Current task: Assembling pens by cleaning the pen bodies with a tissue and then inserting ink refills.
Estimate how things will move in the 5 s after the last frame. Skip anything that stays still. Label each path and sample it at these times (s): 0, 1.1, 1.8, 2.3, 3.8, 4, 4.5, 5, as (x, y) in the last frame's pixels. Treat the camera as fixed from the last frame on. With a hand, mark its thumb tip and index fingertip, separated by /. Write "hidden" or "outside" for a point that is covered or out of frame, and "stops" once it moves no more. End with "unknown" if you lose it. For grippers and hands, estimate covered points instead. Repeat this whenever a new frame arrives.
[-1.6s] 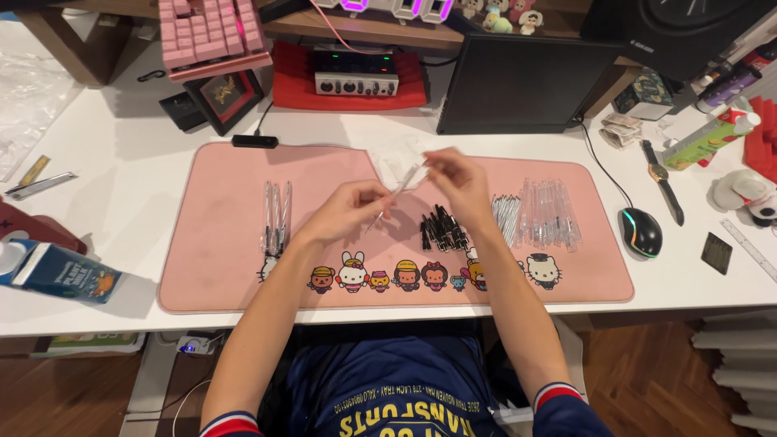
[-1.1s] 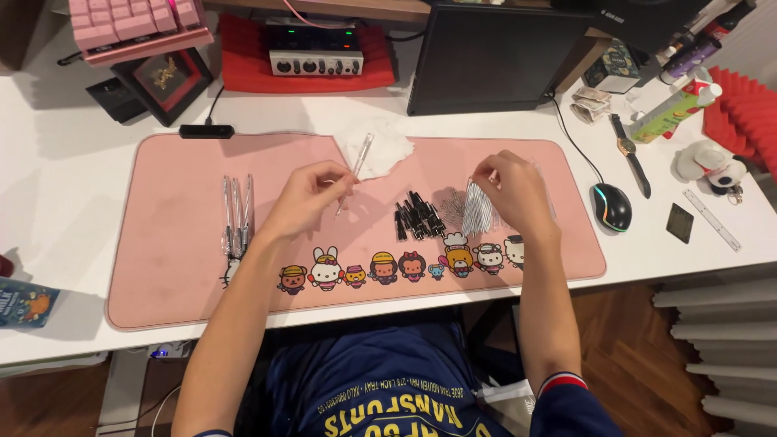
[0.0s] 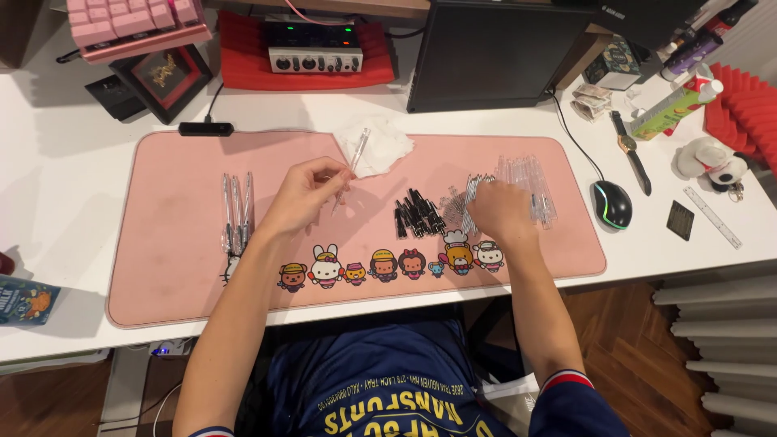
clear pen barrel: (351, 168) (348, 191) (344, 196) stops
thin ink refill: hidden (458, 152) (355, 150) (330, 137) (342, 134) (343, 135) (359, 148) (373, 143)
crumpled white tissue: (378, 143) (378, 143) (378, 143) (365, 138) (355, 175) (352, 177) (344, 186) (356, 178)
left hand: (347, 173)/(351, 174) (345, 200)/(340, 196) (356, 173)/(357, 170) (337, 161)/(336, 157) (344, 164)/(344, 157) (346, 165)/(348, 158) (362, 182)/(360, 170) (352, 181)/(358, 172)
right hand: (483, 204)/(487, 211) (457, 166)/(460, 164) (355, 155)/(357, 158) (376, 126)/(370, 114) (371, 141)/(364, 133) (373, 140)/(355, 141) (353, 163)/(351, 159) (368, 151)/(366, 156)

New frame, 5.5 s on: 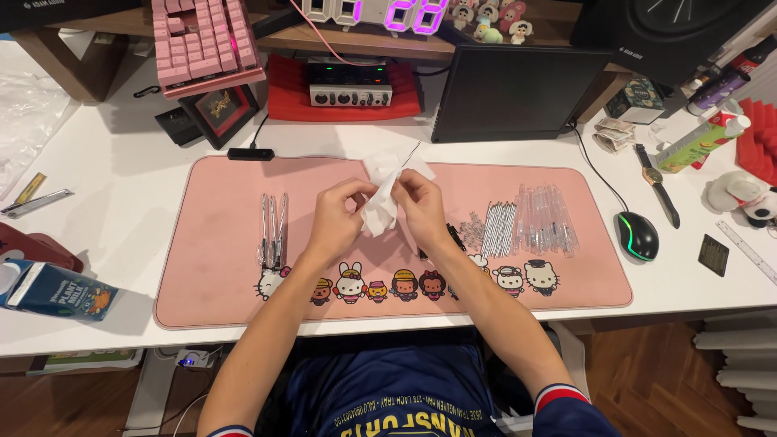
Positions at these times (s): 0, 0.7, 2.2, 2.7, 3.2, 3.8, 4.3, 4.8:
thin ink refill: (398, 171) (401, 167) (418, 157) (428, 153) (426, 153) (417, 164) stops
crumpled white tissue: (380, 206) (383, 204) (395, 183) (404, 180) (405, 177) (412, 173) (407, 177) (399, 189)
right hand: (388, 182)/(386, 184) (390, 182)/(388, 185) (401, 175)/(398, 173) (415, 171)/(411, 167) (412, 167)/(409, 162) (423, 161)/(418, 160) (415, 165)/(412, 164) (409, 172)/(401, 168)

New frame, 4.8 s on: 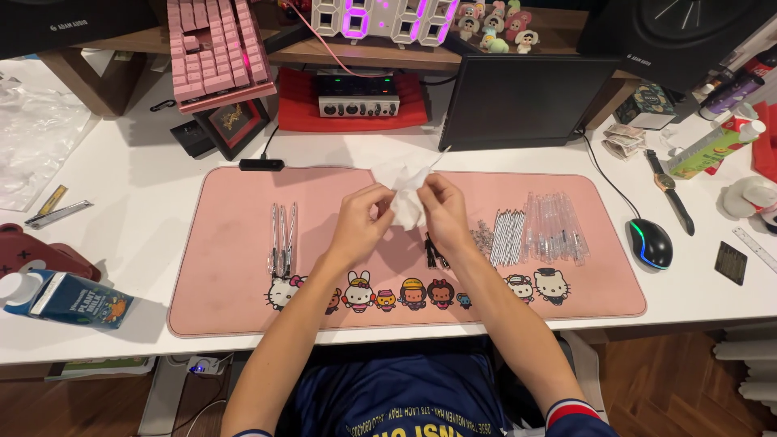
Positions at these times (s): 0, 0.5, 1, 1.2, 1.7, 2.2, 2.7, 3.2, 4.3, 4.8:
thin ink refill: (425, 171) (428, 167) (429, 165) (427, 165) (426, 164) (427, 169) (411, 178) (396, 179) (406, 191) (411, 188)
crumpled white tissue: (407, 200) (404, 201) (399, 205) (395, 209) (399, 205) (408, 196) (403, 208) (411, 232) (416, 191) (413, 199)
left hand: (394, 207)/(399, 207) (397, 204)/(401, 201) (397, 203)/(401, 198) (395, 207)/(401, 199) (398, 206)/(401, 200) (397, 201)/(400, 200) (399, 200)/(395, 198) (371, 178)/(382, 185) (388, 192)/(391, 192) (400, 209)/(408, 211)
right hand: (417, 183)/(409, 179) (411, 182)/(407, 182) (407, 186)/(405, 188) (403, 186)/(402, 188) (402, 190)/(400, 190) (412, 182)/(409, 182) (400, 192)/(389, 188) (400, 220)/(393, 220) (424, 182)/(414, 175) (416, 181)/(411, 181)

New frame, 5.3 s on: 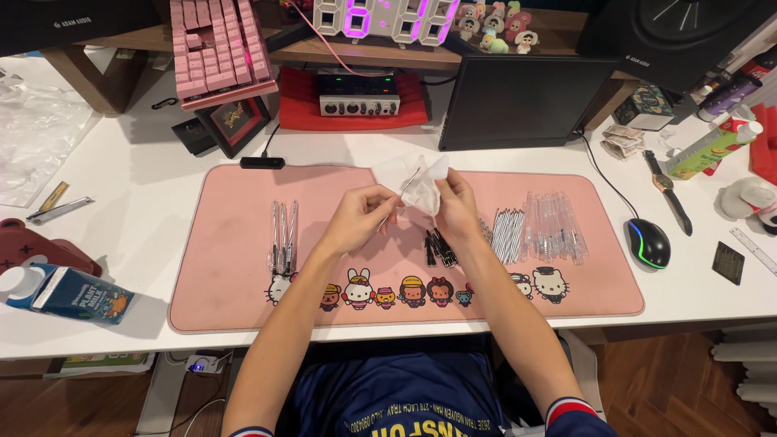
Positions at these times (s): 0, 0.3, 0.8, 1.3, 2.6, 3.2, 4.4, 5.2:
thin ink refill: (413, 185) (414, 187) (415, 192) (372, 174) (348, 168) (352, 160) (462, 162) (470, 154)
crumpled white tissue: (422, 186) (405, 202) (424, 187) (449, 177) (398, 199) (414, 169) stops
left hand: (396, 200)/(403, 205) (397, 212)/(408, 208) (401, 211)/(408, 213) (370, 179)/(380, 179) (378, 177)/(372, 181) (349, 164)/(371, 174) (396, 219)/(375, 207) (375, 234)/(365, 234)
right hand: (432, 173)/(425, 166) (409, 183)/(403, 179) (435, 172)/(431, 170) (446, 166)/(425, 159) (455, 160)/(396, 165) (424, 158)/(446, 119) (462, 163)/(456, 166) (476, 164)/(473, 153)

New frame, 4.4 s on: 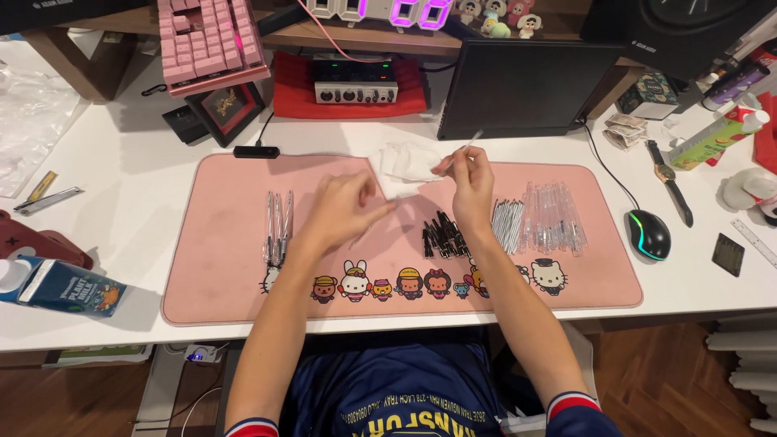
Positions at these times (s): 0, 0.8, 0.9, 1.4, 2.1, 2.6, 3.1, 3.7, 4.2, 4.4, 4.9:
clear pen barrel: (373, 221) (376, 216) (379, 211) (379, 166) (385, 168) (390, 170) (396, 176) (395, 178) (402, 187) (403, 182) (408, 197)
thin ink refill: (461, 152) (470, 143) (470, 142) (472, 147) (458, 152) (454, 153) (412, 172) (400, 177) (404, 185) (405, 181) (409, 196)
left hand: (393, 210)/(372, 198) (372, 225)/(361, 225) (376, 220)/(366, 220) (365, 178)/(370, 169) (372, 178)/(376, 168) (376, 180)/(379, 172) (381, 186)/(385, 176) (381, 187)/(386, 178) (389, 200)/(392, 189) (387, 193)/(390, 185) (398, 218)/(398, 212)
right hand: (461, 152)/(455, 156) (475, 153)/(472, 142) (475, 153)/(470, 143) (487, 145)/(472, 139) (473, 147)/(478, 145) (468, 148)/(473, 147) (449, 156)/(436, 156) (440, 162)/(420, 156) (442, 167)/(417, 165) (445, 166)/(423, 164) (428, 171)/(417, 169)

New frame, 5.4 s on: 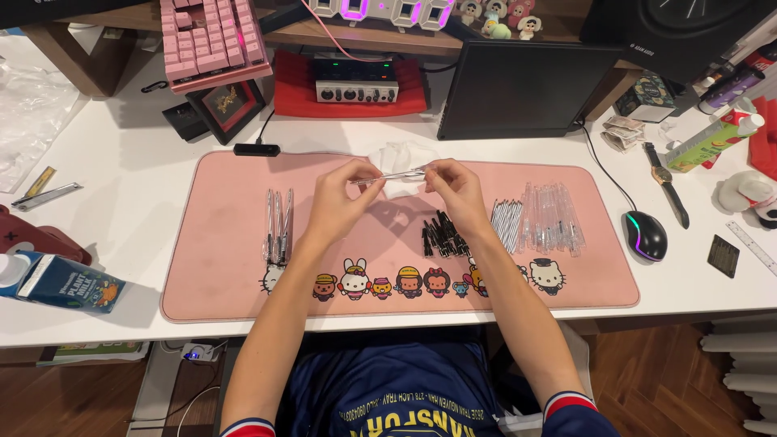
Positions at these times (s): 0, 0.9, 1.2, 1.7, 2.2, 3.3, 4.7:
clear pen barrel: (391, 176) (371, 230) (366, 228) stops
thin ink refill: (393, 176) (371, 230) (366, 228) stops
left hand: (384, 183)/(382, 175) (385, 227)/(369, 226) (378, 224)/(361, 226) (384, 201)/(361, 217) (383, 191)/(360, 212) (382, 191)/(363, 210) (379, 179)/(376, 171)
right hand: (427, 172)/(425, 169) (410, 192)/(406, 183) (435, 183)/(441, 185) (459, 209)/(462, 209) (467, 245)/(472, 244) (471, 245)/(473, 246) (418, 149)/(433, 141)

